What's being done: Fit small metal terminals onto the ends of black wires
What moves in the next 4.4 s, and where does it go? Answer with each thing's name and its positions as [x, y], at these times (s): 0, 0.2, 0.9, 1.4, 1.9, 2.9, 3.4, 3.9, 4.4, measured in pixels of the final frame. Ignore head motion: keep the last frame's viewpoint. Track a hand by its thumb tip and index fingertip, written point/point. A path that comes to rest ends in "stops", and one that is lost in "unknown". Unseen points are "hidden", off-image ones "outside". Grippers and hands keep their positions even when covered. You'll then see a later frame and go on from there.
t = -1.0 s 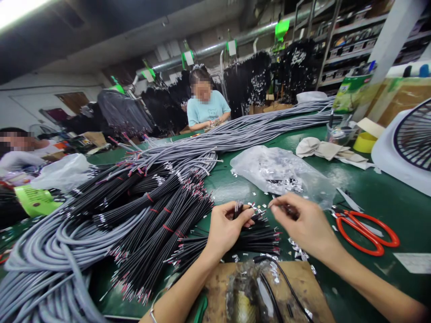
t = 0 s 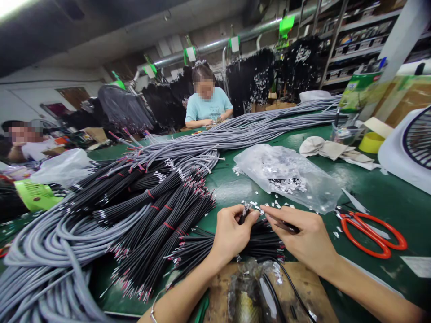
small dark metal snips: [284, 224] [283, 222] [271, 215] [271, 216] [289, 212] [289, 220] [296, 203] [283, 216] [277, 221]
small bunch of black wires: [243, 215] [242, 213] [242, 215] [242, 216] [246, 217] [253, 225] [245, 213] stops
left hand: [259, 211]/[252, 226] [257, 209]/[257, 222] [258, 208]/[254, 225] [258, 210]/[257, 223] [263, 215]/[259, 231] [271, 235]/[269, 237] [261, 215]/[262, 216] [260, 215]/[253, 228] [258, 213]/[256, 225]
right hand: [273, 218]/[260, 208] [275, 218]/[261, 205] [273, 212]/[267, 199] [276, 216]/[265, 207] [273, 210]/[268, 198] [273, 221]/[279, 230] [296, 201]/[284, 188] [272, 216]/[263, 216] [267, 220]/[258, 210]

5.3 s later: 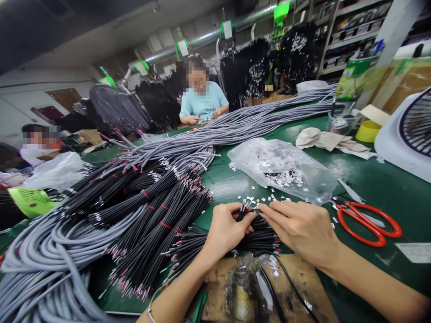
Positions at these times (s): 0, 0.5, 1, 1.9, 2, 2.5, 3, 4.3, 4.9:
small dark metal snips: [265, 213] [275, 211] [293, 206] [280, 212] [281, 212] [279, 222] [269, 212] [278, 208] [283, 219]
left hand: [257, 213]/[254, 218] [262, 217]/[258, 229] [259, 215]/[254, 218] [255, 208]/[248, 220] [255, 208]/[251, 221] [254, 212]/[242, 217] [254, 210]/[244, 219] [261, 220]/[251, 222] [255, 211]/[244, 218]
right hand: [267, 215]/[260, 210] [260, 210]/[263, 218] [272, 198]/[276, 211] [267, 211]/[255, 198] [267, 211]/[255, 202] [267, 219]/[253, 206] [271, 211]/[261, 196] [260, 210]/[264, 219] [260, 212]/[263, 224]

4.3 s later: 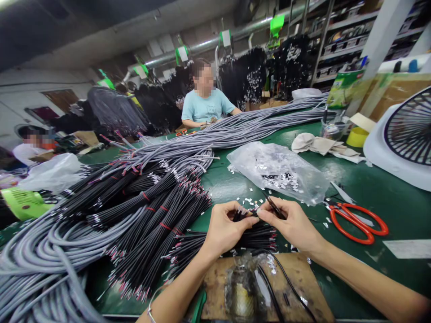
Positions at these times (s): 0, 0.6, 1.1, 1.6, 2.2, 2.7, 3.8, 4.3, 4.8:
small dark metal snips: [275, 208] [280, 218] [277, 211] [277, 212] [264, 209] hidden [281, 206] [275, 214] [275, 217]
left hand: [260, 219]/[250, 221] [253, 212]/[243, 218] [253, 213]/[253, 222] [251, 207]/[248, 221] [247, 205]/[248, 217] [250, 207]/[243, 223] [258, 220]/[256, 218] [255, 214]/[249, 220] [252, 214]/[246, 221]
right hand: [258, 210]/[262, 219] [258, 212]/[261, 223] [266, 211]/[259, 210] [264, 211]/[255, 204] [265, 210]/[259, 199] [270, 213]/[258, 205] [265, 204]/[274, 219] [266, 211]/[254, 208] [261, 215]/[250, 210]

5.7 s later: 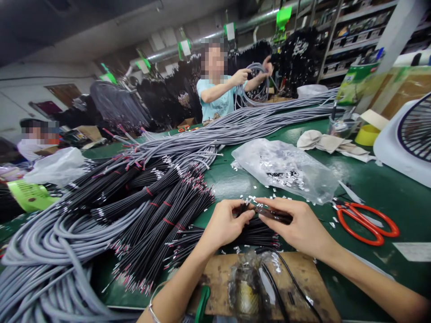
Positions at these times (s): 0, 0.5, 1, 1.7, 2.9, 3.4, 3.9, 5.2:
small dark metal snips: [276, 215] [269, 209] [264, 210] [266, 210] [279, 218] [273, 207] [290, 202] [266, 209]
small bunch of black wires: [241, 209] [239, 207] [240, 208] [241, 210] [245, 215] [246, 217] [245, 210] [241, 207]
left hand: [255, 214]/[256, 218] [252, 207]/[253, 213] [252, 207]/[252, 217] [255, 212]/[255, 220] [262, 223]/[258, 222] [264, 229]/[258, 226] [256, 211]/[254, 221] [255, 208]/[249, 224]
right hand: [263, 214]/[254, 201] [269, 207]/[263, 197] [268, 210]/[262, 202] [269, 209]/[262, 203] [275, 217]/[263, 217] [261, 213]/[266, 225] [289, 200]/[274, 185] [270, 210]/[263, 200]

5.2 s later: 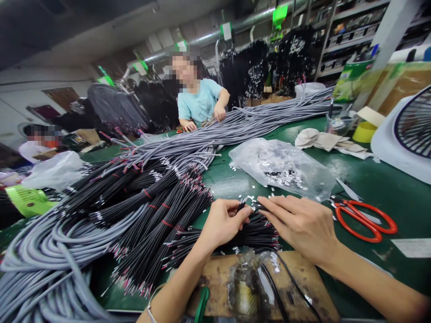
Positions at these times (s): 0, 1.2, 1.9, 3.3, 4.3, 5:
small dark metal snips: [264, 209] [276, 208] [276, 214] [280, 211] [266, 208] [265, 211]
left hand: [253, 208]/[247, 224] [263, 218]/[254, 222] [262, 217]/[256, 225] [256, 209]/[252, 218] [252, 204]/[251, 214] [253, 207]/[248, 220]
right hand: [267, 210]/[261, 200] [262, 208]/[262, 213] [264, 213]/[259, 215] [272, 209]/[258, 205] [269, 208]/[262, 197] [269, 209]/[262, 201]

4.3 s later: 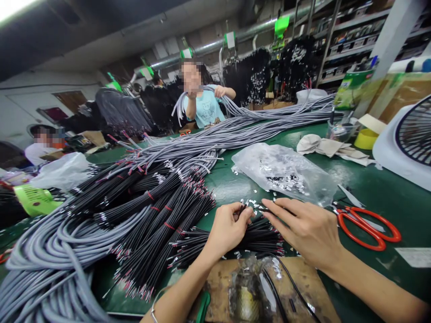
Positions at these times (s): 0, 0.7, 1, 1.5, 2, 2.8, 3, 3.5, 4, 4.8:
small dark metal snips: [268, 213] [267, 215] [278, 212] [271, 239] [283, 219] [279, 211] [277, 218] [271, 211] [271, 210] [268, 214]
small bunch of black wires: [239, 212] [241, 213] [240, 212] [250, 224] [247, 221] [240, 213] stops
left hand: [254, 208]/[253, 219] [255, 211]/[250, 224] [257, 213]/[255, 223] [264, 229]/[263, 235] [265, 235]/[265, 233] [259, 213]/[252, 218] [257, 212]/[250, 224] [256, 212]/[251, 223] stops
right hand: [271, 212]/[265, 202] [271, 214]/[264, 206] [271, 209]/[265, 202] [280, 230]/[271, 233] [270, 230]/[273, 235] [269, 209]/[256, 204] [268, 215]/[254, 208] [270, 211]/[267, 200] [271, 209]/[268, 198] [270, 214]/[265, 203]

